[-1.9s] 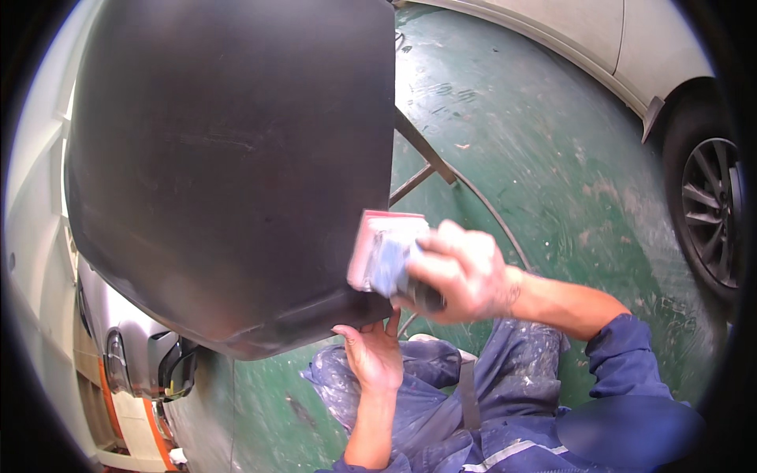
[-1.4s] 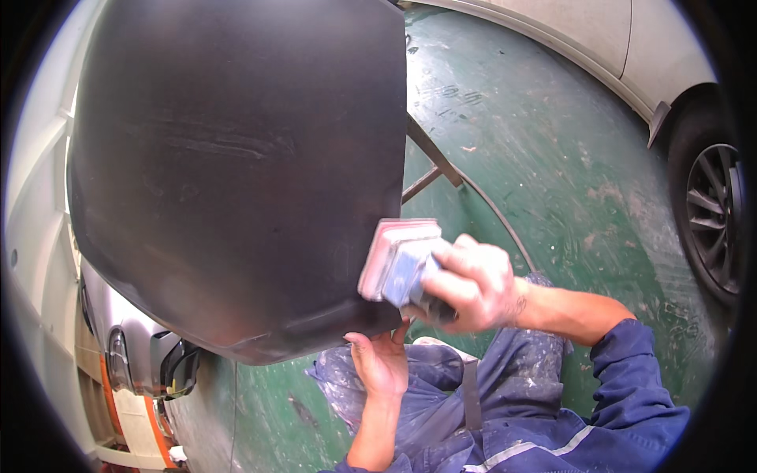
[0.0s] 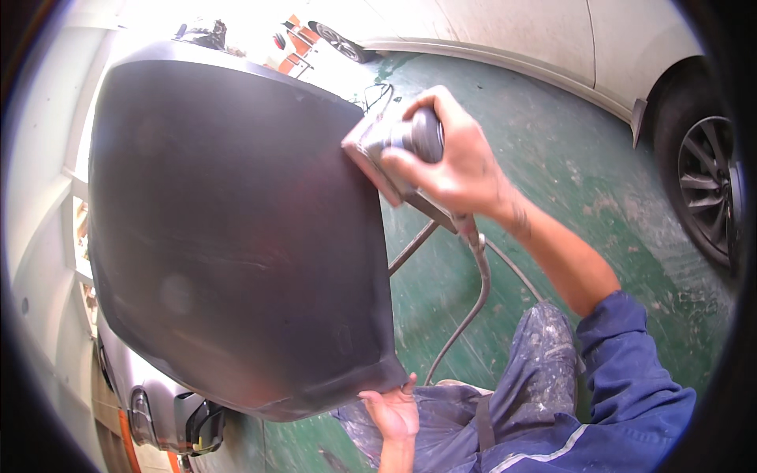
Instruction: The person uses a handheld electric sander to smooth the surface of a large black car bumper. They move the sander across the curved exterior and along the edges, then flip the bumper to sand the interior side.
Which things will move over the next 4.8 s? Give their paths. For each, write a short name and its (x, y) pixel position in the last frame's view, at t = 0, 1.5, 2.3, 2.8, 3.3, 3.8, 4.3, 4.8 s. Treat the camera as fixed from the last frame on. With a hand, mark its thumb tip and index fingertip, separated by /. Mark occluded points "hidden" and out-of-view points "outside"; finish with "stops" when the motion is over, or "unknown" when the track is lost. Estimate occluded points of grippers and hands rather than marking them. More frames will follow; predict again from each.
blue handheld sander with red pad: (394, 148) (392, 166) (389, 143) (406, 199) (395, 127) (392, 274) (393, 229) (402, 227)
right hand: (390, 158)/(410, 116) (390, 150)/(411, 131) (379, 126)/(401, 120) (402, 199)/(424, 169) (392, 129)/(414, 95) (403, 306)/(404, 269) (402, 258)/(405, 207) (404, 243)/(421, 198)

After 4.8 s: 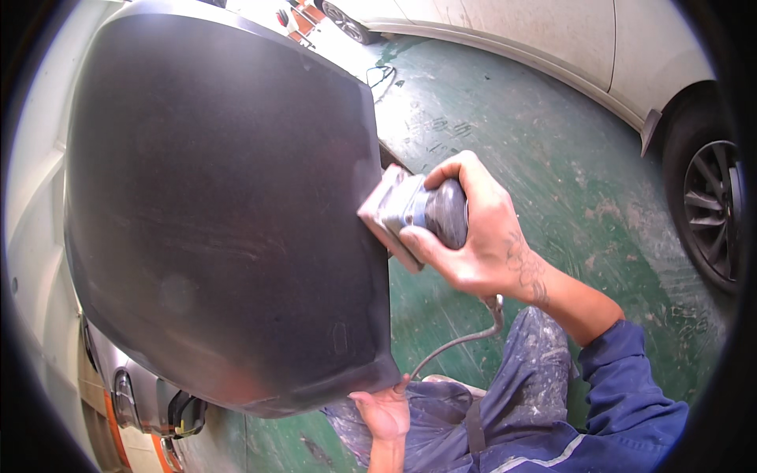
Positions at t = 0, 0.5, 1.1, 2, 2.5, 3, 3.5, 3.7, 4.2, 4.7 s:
blue handheld sander with red pad: (412, 213) (414, 219) (408, 163) (404, 179) (390, 301) (392, 284) (408, 233) (410, 295) (402, 233) (400, 165)
large black car body panel: (227, 208) (228, 208) (227, 210) (226, 211) (223, 213) (221, 210) (218, 208) (212, 210) stops
left hand: (345, 396)/(362, 367) (345, 396)/(362, 366) (345, 396)/(365, 364) (338, 396)/(363, 369) (334, 393)/(360, 365) stops
right hand: (413, 231)/(435, 181) (413, 233)/(436, 185) (404, 167)/(433, 128) (401, 205)/(434, 151) (389, 332)/(409, 291) (399, 318)/(416, 275) (398, 261)/(439, 207) (399, 326)/(432, 274) (391, 257)/(431, 210) (391, 180)/(431, 142)

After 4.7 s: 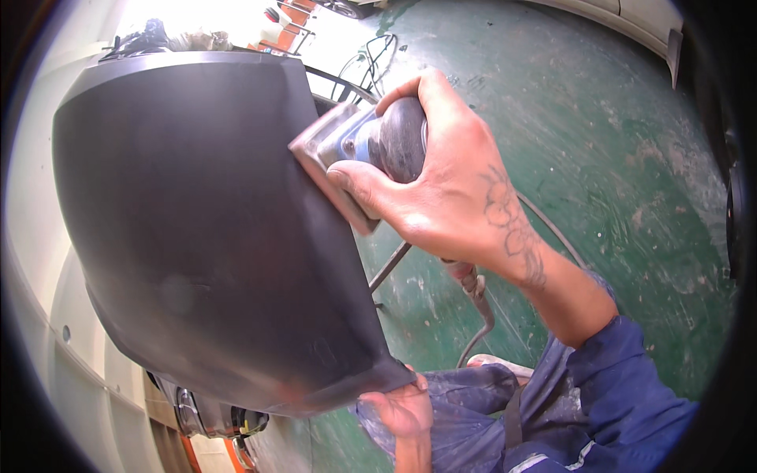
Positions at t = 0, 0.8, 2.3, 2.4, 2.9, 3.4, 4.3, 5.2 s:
blue handheld sander with red pad: (358, 151) (369, 272) (399, 354) (394, 336) (393, 335) (392, 280) (417, 320) (411, 189)
large black car body panel: (206, 234) (224, 230) (234, 233) (236, 230) (234, 233) (237, 234) (243, 236) (243, 237)
left hand: (354, 399)/(376, 369) (357, 398)/(380, 355) (364, 391)/(388, 351) (366, 387)/(390, 351) (368, 393)/(389, 350) (365, 393)/(389, 358) (365, 395)/(387, 356) (366, 397)/(389, 362)
right hand: (351, 174)/(394, 111) (378, 319)/(384, 268) (417, 380)/(404, 363) (413, 368)/(401, 342) (406, 372)/(403, 339) (400, 317)/(404, 266) (416, 349)/(434, 294) (407, 213)/(438, 142)

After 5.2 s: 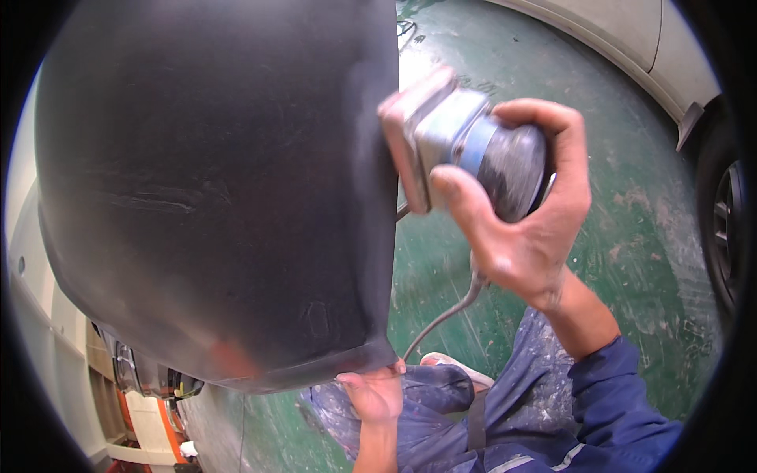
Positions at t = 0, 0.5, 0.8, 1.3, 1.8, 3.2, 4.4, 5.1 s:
blue handheld sander with red pad: (461, 148) (417, 250) (400, 352) (399, 354) (403, 351) (408, 363) (403, 363) (402, 303)
left hand: (328, 382)/(357, 345) (336, 382)/(364, 344) (335, 380)/(366, 332) (334, 377)/(365, 330) (332, 377)/(366, 331) (329, 378)/(374, 335) (328, 382)/(378, 332) (327, 379)/(363, 340)
right hand: (447, 173)/(505, 108) (428, 296)/(444, 241) (408, 390)/(405, 375) (418, 393)/(411, 372) (431, 380)/(421, 365) (432, 391)/(408, 394) (421, 394)/(406, 389) (427, 336)/(423, 309)

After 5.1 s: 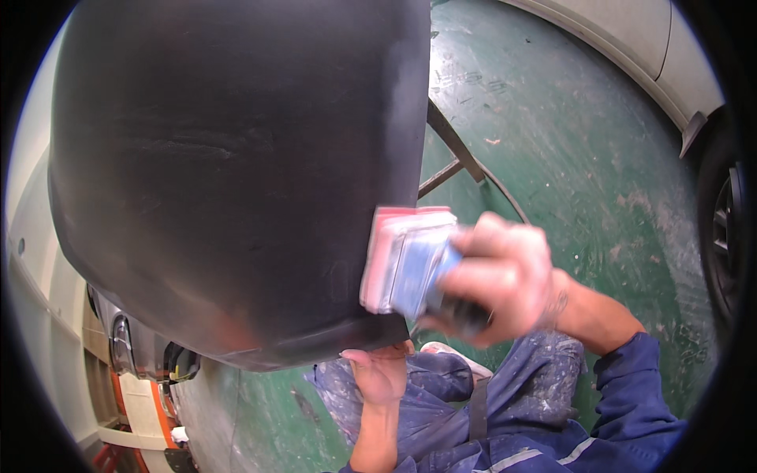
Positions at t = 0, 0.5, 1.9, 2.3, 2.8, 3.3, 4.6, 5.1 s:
blue handheld sander with red pad: (418, 268) (413, 312) (417, 299) (418, 310) (421, 302) (427, 244) (380, 325) (401, 313)
large black car body panel: (240, 148) (240, 147) (242, 147) (243, 148) (241, 143) (224, 131) (245, 159) (242, 160)
left hand: (332, 355)/(369, 318) (334, 355)/(371, 304) (336, 359)/(375, 306) (339, 355)/(376, 304) (339, 354)/(371, 304) (329, 351)/(357, 314) (337, 340)/(385, 313) (329, 342)/(376, 304)
right hand: (439, 306)/(441, 271) (431, 349)/(422, 334) (436, 333)/(437, 309) (441, 341)/(433, 325) (430, 336)/(439, 311) (423, 288)/(456, 237) (407, 363)/(380, 339) (409, 342)/(410, 322)

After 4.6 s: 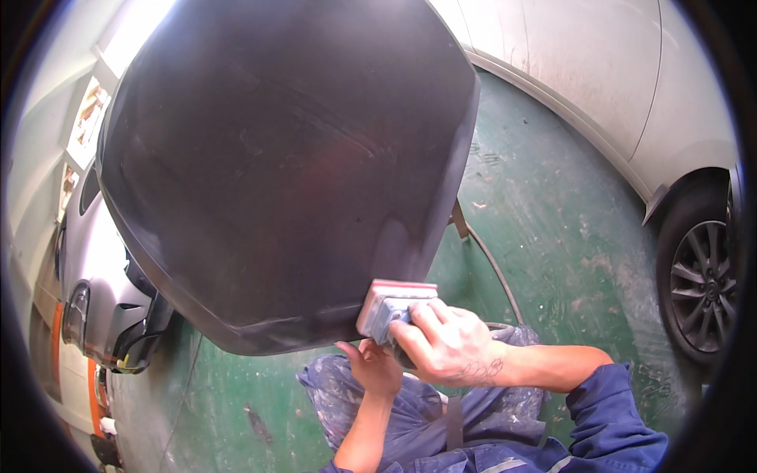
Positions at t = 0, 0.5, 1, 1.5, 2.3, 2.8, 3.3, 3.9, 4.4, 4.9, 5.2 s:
blue handheld sander with red pad: (396, 316) (412, 309) (490, 159) (420, 290) (411, 322) (436, 247) (439, 234) (484, 113) (483, 144) (491, 144) (489, 128)
large black car body panel: (286, 168) (284, 168) (286, 164) (284, 167) (287, 173) (286, 171) (279, 144) stops
left hand: (331, 345)/(379, 325) (324, 346)/(373, 316) (322, 350)/(373, 320) (320, 347)/(375, 318) (331, 339)/(379, 315) (345, 332)/(367, 317) (328, 336)/(366, 309) (322, 355)/(348, 320) stops
right hand: (411, 353)/(399, 323) (411, 338)/(424, 312) (487, 166)/(510, 138) (419, 325)/(431, 287) (420, 351)/(416, 329) (431, 279)/(452, 240) (434, 265)/(460, 225) (484, 106)/(503, 96) (484, 138)/(497, 127) (503, 125)/(493, 125) (508, 108)/(491, 116)

